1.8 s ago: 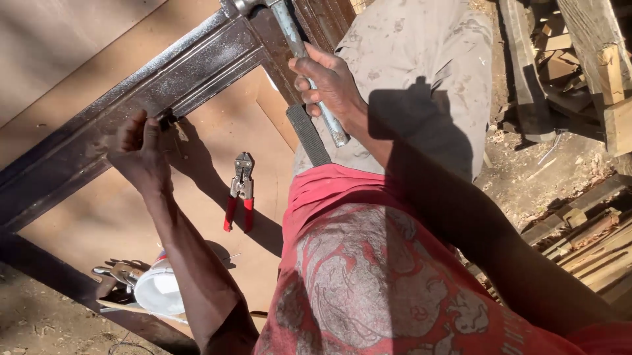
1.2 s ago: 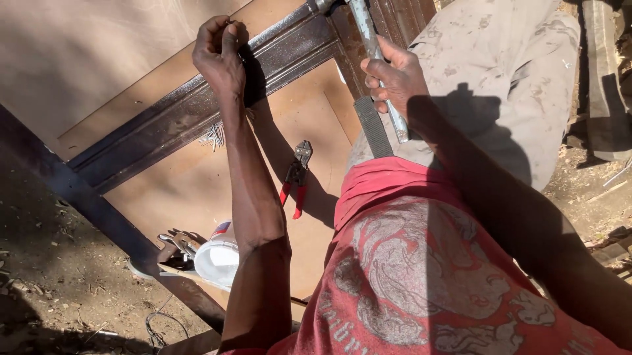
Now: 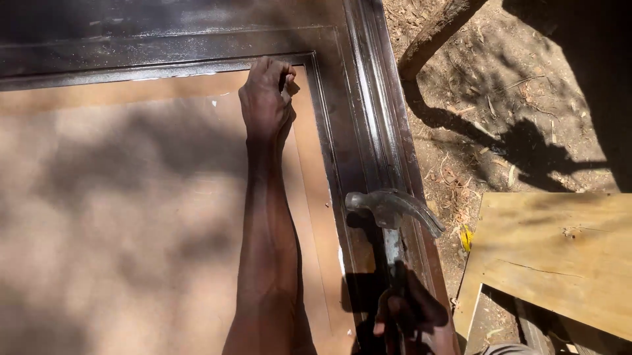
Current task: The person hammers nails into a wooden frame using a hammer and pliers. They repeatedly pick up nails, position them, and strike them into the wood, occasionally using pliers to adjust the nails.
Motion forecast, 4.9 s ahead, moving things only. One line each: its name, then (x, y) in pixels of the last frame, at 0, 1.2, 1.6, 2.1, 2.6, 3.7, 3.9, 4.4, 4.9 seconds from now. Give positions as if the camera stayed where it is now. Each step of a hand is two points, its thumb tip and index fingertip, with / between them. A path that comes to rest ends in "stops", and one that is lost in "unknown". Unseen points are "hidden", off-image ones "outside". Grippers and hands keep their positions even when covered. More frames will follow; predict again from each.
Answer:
metal claw hammer: (394, 258) (337, 103) (325, 115) (327, 115) (322, 115) (364, 206) (369, 201) (369, 192) (367, 198)
left hand: (278, 81)/(284, 81) (294, 85)/(292, 85) (261, 78)/(268, 58) (262, 82)/(272, 60) (258, 82)/(271, 60) (242, 328)/(251, 321) outside outside outside
right hand: (387, 284)/(396, 243) (338, 137)/(348, 105) (330, 133)/(339, 106) (332, 131)/(341, 109) (325, 134)/(333, 112) (356, 230)/(374, 200) (362, 211)/(380, 182) (361, 209)/(381, 182) (360, 221)/(367, 195)

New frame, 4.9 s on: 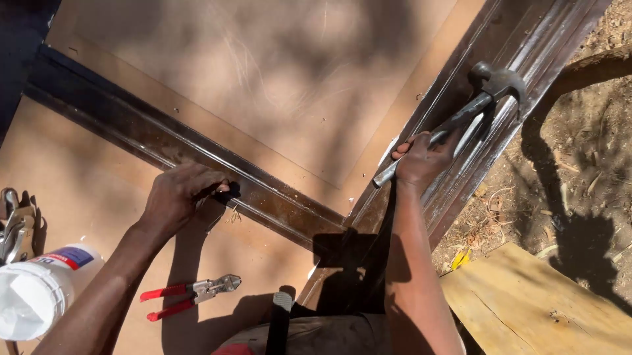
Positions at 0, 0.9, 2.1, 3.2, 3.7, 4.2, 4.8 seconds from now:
metal claw hammer: (454, 122) (456, 131) outside (400, 28) (384, 50) (391, 47) (385, 48)
left hand: (232, 180)/(229, 178) outside outside outside (236, 52)/(240, 47) (194, 193)/(184, 183) (201, 212)/(201, 207)
right hand: (431, 136)/(456, 120) (429, 138)/(462, 131) outside (371, 40)/(388, 28) (379, 44)/(387, 24) (382, 46)/(403, 14) (382, 43)/(398, 13)

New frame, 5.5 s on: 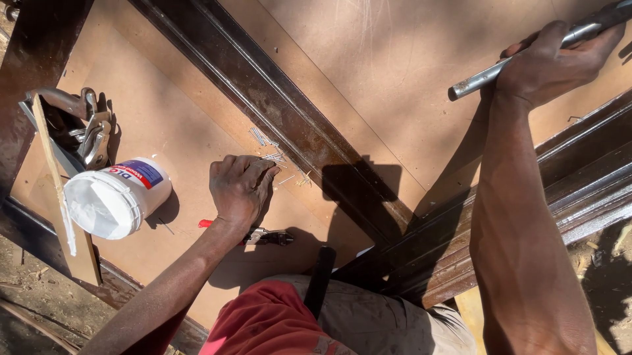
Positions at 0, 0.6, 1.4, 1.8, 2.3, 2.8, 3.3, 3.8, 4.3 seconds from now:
left hand: (276, 165)/(270, 166) (257, 156)/(258, 165) (260, 163)/(264, 169) (269, 165)/(279, 168) (248, 142)/(243, 134) (244, 144)/(252, 137) (251, 134)/(256, 143) (256, 146)/(251, 152) (256, 139)/(242, 148)
right hand: (566, 33)/outside (566, 34)/outside (571, 24)/outside (570, 29)/outside (567, 29)/(589, 0) (570, 28)/(579, 11) (573, 32)/(590, 7) (571, 30)/(591, 6) (569, 27)/(570, 31)

